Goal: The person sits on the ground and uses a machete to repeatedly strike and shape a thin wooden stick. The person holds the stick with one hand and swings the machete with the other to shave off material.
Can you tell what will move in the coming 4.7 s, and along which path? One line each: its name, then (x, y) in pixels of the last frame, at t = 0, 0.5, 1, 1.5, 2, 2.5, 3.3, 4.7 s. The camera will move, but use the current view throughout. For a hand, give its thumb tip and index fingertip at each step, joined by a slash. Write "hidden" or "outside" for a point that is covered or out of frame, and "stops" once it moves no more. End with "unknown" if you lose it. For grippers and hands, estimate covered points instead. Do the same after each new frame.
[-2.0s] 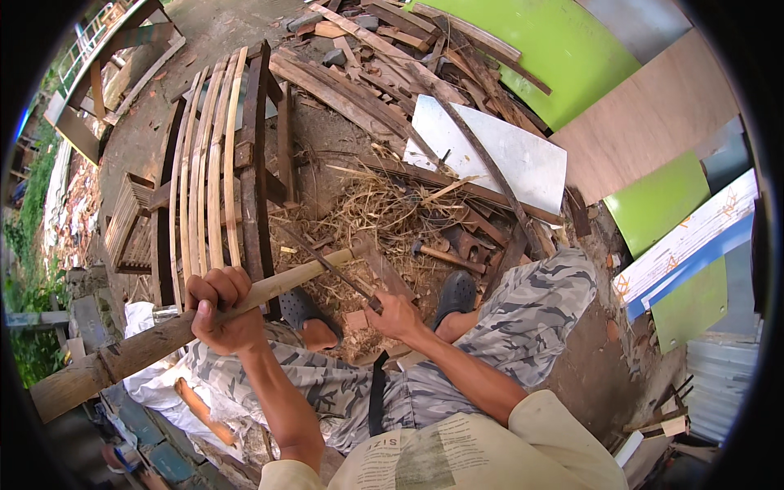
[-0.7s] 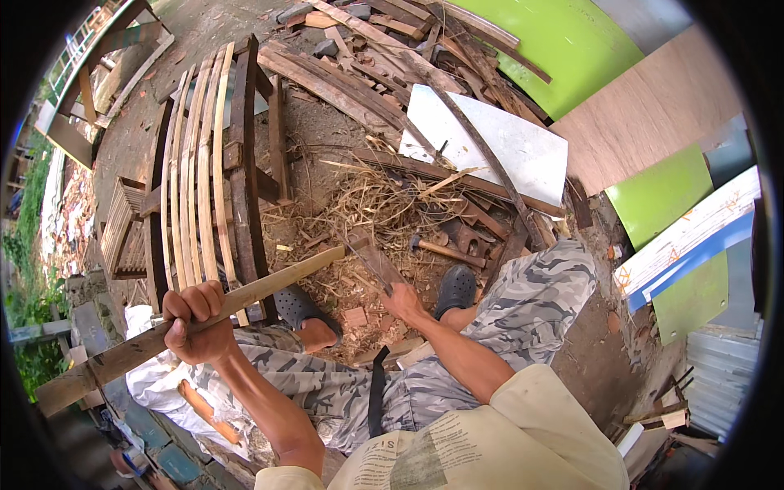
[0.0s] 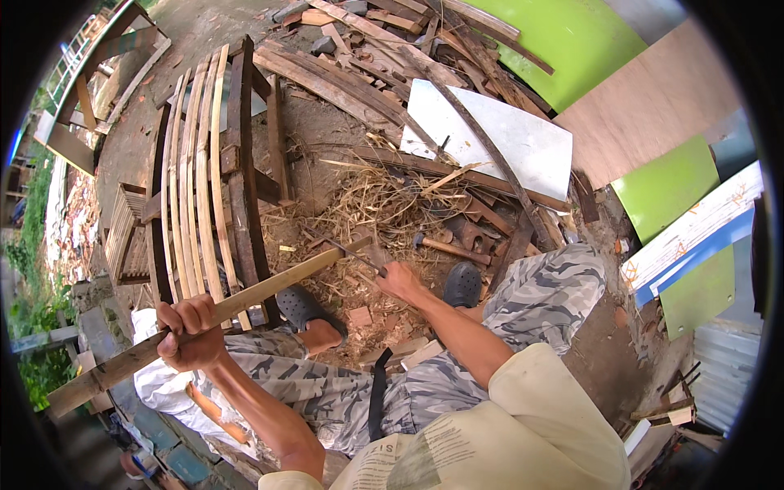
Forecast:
machete: (364, 260) (394, 275) (404, 285) (383, 267) (370, 285) (366, 276) (388, 260) (375, 271)
left hand: (169, 335)/(176, 330) (169, 344)/(177, 334) (166, 342)/(186, 305) (139, 356)/(172, 311) (138, 358)/(180, 330) (135, 357)/(179, 334) (134, 354)/(176, 331) (141, 356)/(187, 336)
right hand: (378, 278)/(386, 277) (398, 283)/(408, 284) (411, 290)/(419, 291) (378, 286)/(385, 299) (364, 292)/(373, 292) (374, 293)/(383, 293) (389, 271)/(390, 285) (377, 277)/(374, 278)

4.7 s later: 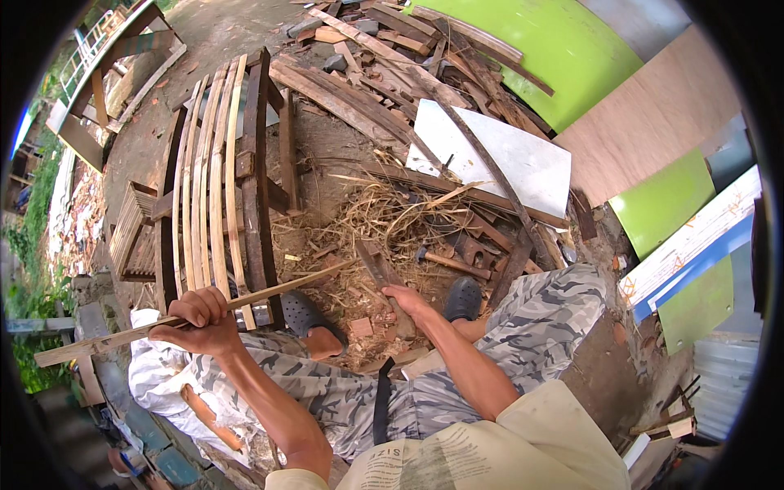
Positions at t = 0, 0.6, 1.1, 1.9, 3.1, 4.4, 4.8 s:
thin wooden stick: (233, 304) (239, 296) (240, 303) (245, 304) (248, 305) (259, 309) (259, 308)
machete: (381, 281) (388, 285) (354, 301) (370, 296) (358, 292) (364, 301) (379, 296)
left hand: (147, 337)/(197, 322) (148, 336)/(200, 321) (148, 338)/(204, 325) (154, 344)/(213, 327) (156, 348)/(217, 332) (165, 363)/(226, 345) (163, 359)/(224, 340)
right hand: (383, 286)/(379, 288) (383, 289)/(378, 295) (368, 300)/(363, 307) (376, 306)/(372, 296) (380, 327)/(366, 296) (400, 323)/(377, 298) (400, 316)/(379, 291)

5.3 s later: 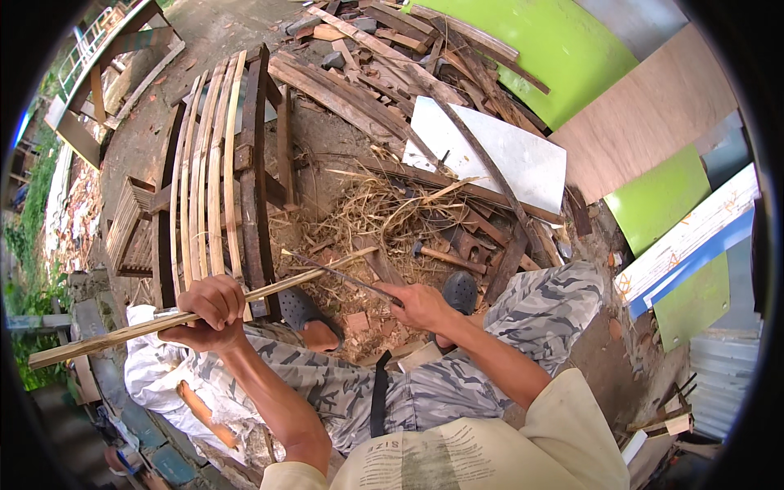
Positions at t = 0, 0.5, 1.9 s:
machete: (372, 290) (359, 300) (371, 290)
left hand: (155, 342)/(213, 327) (151, 345)/(214, 329) (139, 328)/(202, 318)

